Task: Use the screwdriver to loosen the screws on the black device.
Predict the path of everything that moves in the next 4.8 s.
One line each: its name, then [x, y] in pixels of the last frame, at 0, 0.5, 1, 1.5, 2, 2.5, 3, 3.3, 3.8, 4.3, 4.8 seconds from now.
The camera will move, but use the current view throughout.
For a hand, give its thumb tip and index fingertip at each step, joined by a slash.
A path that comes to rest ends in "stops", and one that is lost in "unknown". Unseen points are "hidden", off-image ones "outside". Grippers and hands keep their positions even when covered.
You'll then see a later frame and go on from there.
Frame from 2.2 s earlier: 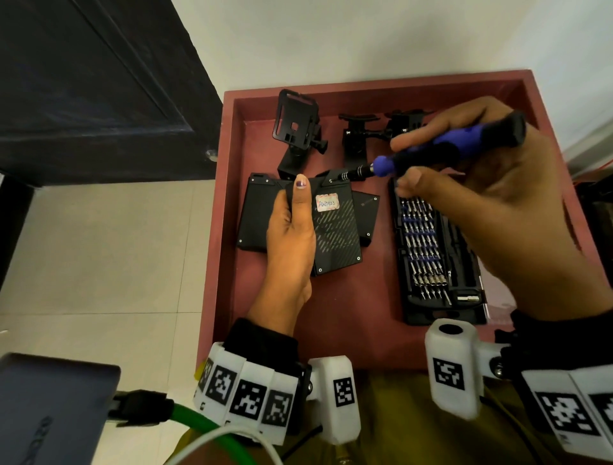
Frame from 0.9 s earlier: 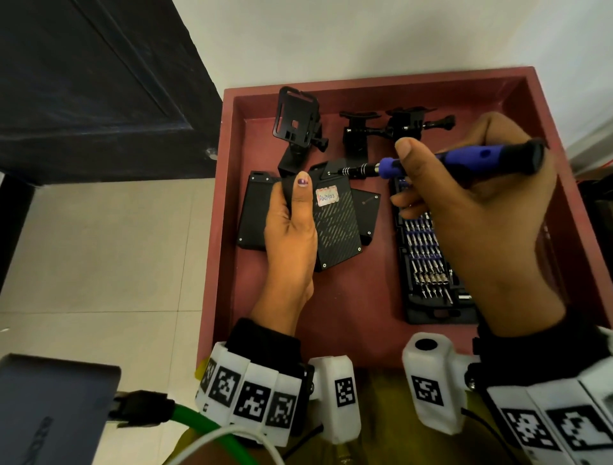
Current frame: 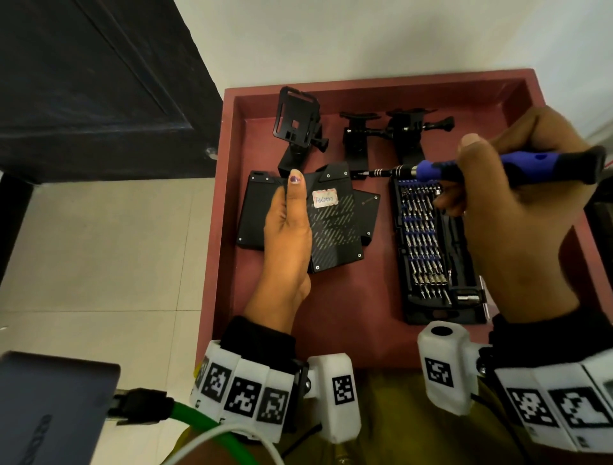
blue and black screwdriver: [469, 172] [477, 170] [474, 173] [472, 167] [476, 189] [479, 188] [480, 187] [481, 186] [482, 186] [483, 186] [479, 181]
black device with white sticker: [326, 219] [332, 219] [330, 219] [331, 219] [334, 221] [334, 222] [334, 222] [336, 223] [335, 223] [335, 224] [339, 228]
left hand: [298, 170]/[323, 178] [305, 170]/[331, 179] [304, 170]/[330, 181] [307, 171]/[330, 179] [313, 170]/[334, 178] [314, 173]/[335, 183] [311, 173]/[333, 184] [311, 167]/[333, 181] [310, 173]/[334, 184] [314, 162]/[331, 179] [321, 167]/[332, 180]

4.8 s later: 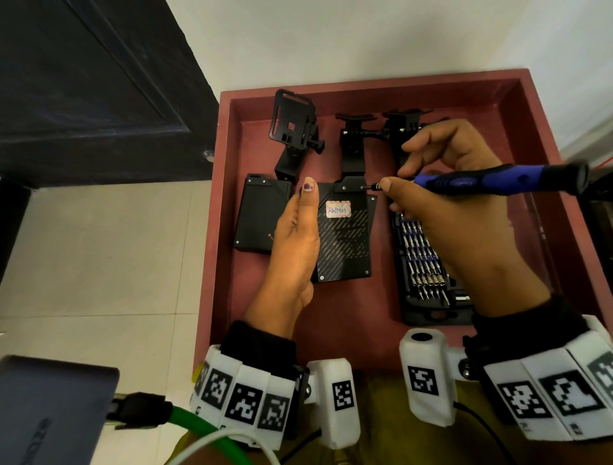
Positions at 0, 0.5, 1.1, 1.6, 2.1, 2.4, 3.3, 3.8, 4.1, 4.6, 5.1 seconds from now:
blue and black screwdriver: [474, 182] [456, 151] [471, 153] [446, 146] [481, 154] [475, 151] [476, 148] [456, 149] [467, 152] [456, 154] [465, 162]
left hand: [317, 169]/[329, 182] [305, 179]/[330, 196] [324, 185]/[348, 202] [313, 181]/[334, 197] [333, 186]/[346, 201] [329, 185]/[349, 199] [327, 180]/[346, 195] [318, 170]/[336, 189] [320, 179]/[337, 188] [314, 179]/[333, 189] [314, 179]/[335, 190]
right hand: [383, 181]/[409, 156] [396, 163]/[417, 149] [402, 149]/[446, 122] [399, 165]/[415, 148] [434, 130]/[468, 139] [416, 134]/[453, 130] [411, 145]/[462, 120] [402, 157]/[442, 146] [411, 141]/[453, 122] [401, 160]/[427, 157] [395, 148]/[428, 147]

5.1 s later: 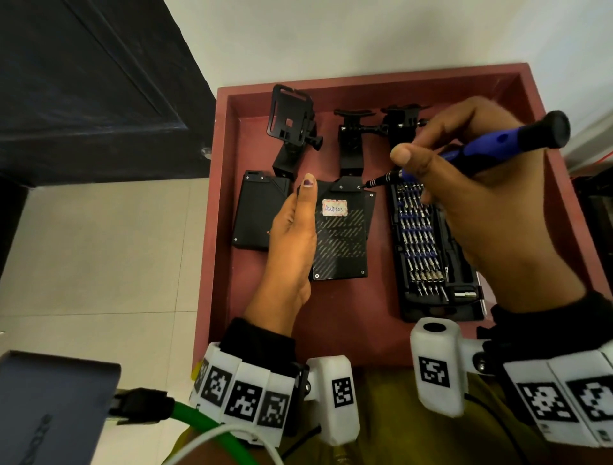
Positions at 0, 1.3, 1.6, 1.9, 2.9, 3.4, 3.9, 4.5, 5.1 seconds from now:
blue and black screwdriver: [465, 156] [477, 133] [411, 185] [397, 192] [385, 197] [353, 210] [354, 211] [342, 210] [351, 212]
black device with white sticker: [332, 228] [314, 221] [301, 210] [297, 209] [299, 210] [300, 212] [298, 213] [302, 213] [294, 213]
left hand: [312, 175]/[334, 187] [282, 175]/[305, 188] [258, 168]/[283, 180] [250, 172]/[283, 181] [253, 173]/[282, 183] [261, 169]/[284, 183] [255, 169]/[286, 183] [270, 184]/[284, 189] [252, 163]/[276, 181]
right hand: [394, 143]/[427, 142] [418, 148]/[432, 135] [369, 197]/[382, 190] [363, 202]/[373, 198] [350, 213]/[359, 204] [315, 235]/[314, 213] [324, 243]/[325, 218] [298, 221]/[322, 205] [322, 240]/[318, 207]

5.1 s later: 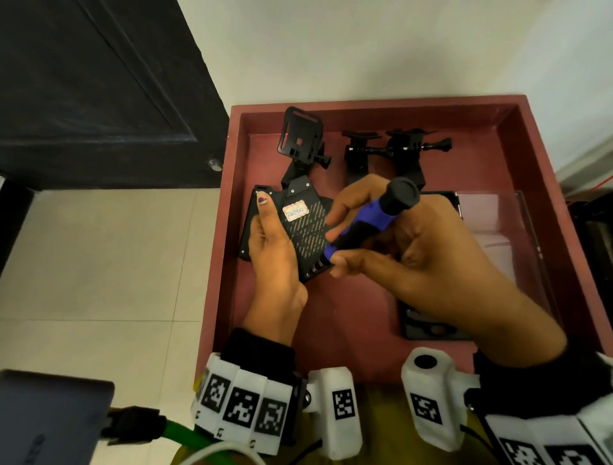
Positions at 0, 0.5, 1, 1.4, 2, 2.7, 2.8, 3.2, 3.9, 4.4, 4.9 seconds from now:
blue and black screwdriver: [360, 231] [363, 234] [364, 235] [360, 227] [377, 222] [382, 216] [387, 220] [391, 226] [386, 226] [384, 243] [385, 232]
black device with white sticker: [302, 228] [301, 229] [301, 227] [301, 228] [316, 230] [308, 225] [307, 224] [303, 224] [296, 221] [294, 220] [292, 219]
left hand: [265, 180]/[285, 196] [263, 192]/[275, 197] [266, 187]/[284, 194] [264, 191]/[274, 196] [281, 190]/[298, 194] [272, 184]/[286, 190] [270, 187]/[289, 189] [265, 189]/[282, 190] [252, 187]/[259, 190] [252, 188]/[268, 188] [253, 186]/[268, 183]
right hand: [331, 257]/[330, 226] [313, 255]/[369, 240] [335, 267]/[337, 244] [324, 249]/[338, 234] [328, 225]/[374, 238] [350, 230]/[372, 216] [351, 224]/[384, 223] [341, 217]/[370, 206] [346, 233]/[384, 230] [333, 255]/[347, 247] [341, 232]/[378, 234]

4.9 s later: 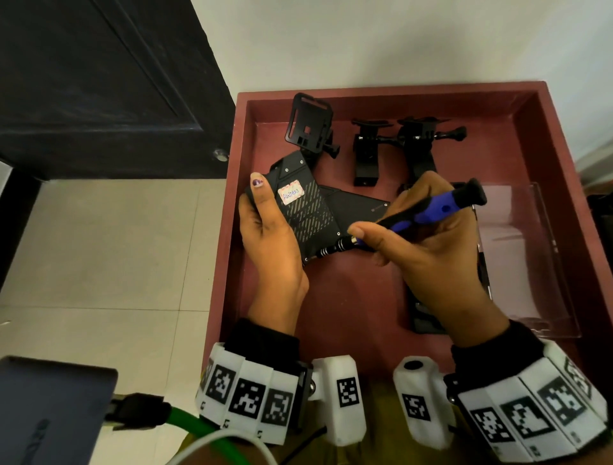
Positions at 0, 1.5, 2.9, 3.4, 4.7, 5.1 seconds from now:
blue and black screwdriver: [397, 223] [399, 244] [453, 219] [451, 220] [411, 201] [430, 208]
left hand: [260, 175]/[276, 172] [261, 174]/[277, 170] [246, 179]/[260, 177] [245, 169]/[260, 177] [248, 180]/[267, 178] [251, 177]/[275, 177]
right hand: [351, 223]/[390, 225] [341, 228]/[366, 220] [435, 194]/[445, 232] [433, 195]/[449, 231] [370, 217]/[383, 203] [380, 194]/[406, 203]

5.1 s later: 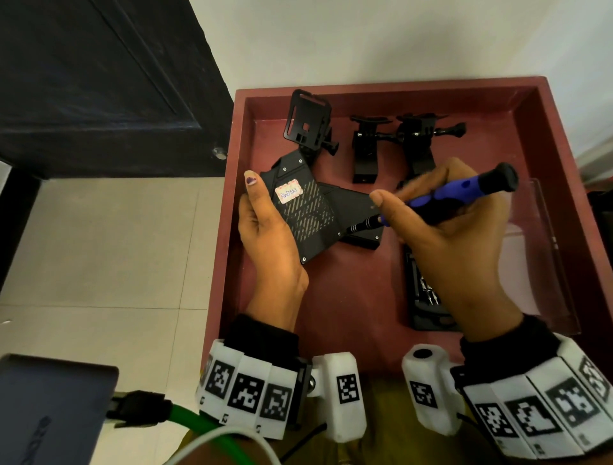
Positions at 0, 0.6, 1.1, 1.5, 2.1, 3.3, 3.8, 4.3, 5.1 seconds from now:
blue and black screwdriver: [429, 204] [405, 199] [423, 208] [421, 202] [420, 193] [411, 197] [411, 196] [418, 208] [412, 202]
black device with white sticker: [299, 208] [296, 209] [296, 208] [296, 208] [294, 208] [289, 211] stops
right hand: [379, 191]/[404, 199] [374, 219]/[380, 199] [374, 198]/[410, 221] [366, 206]/[384, 188] [373, 190]/[416, 202] [366, 212]/[390, 206] [371, 192]/[392, 166] [363, 199]/[406, 204] [372, 192]/[406, 193]

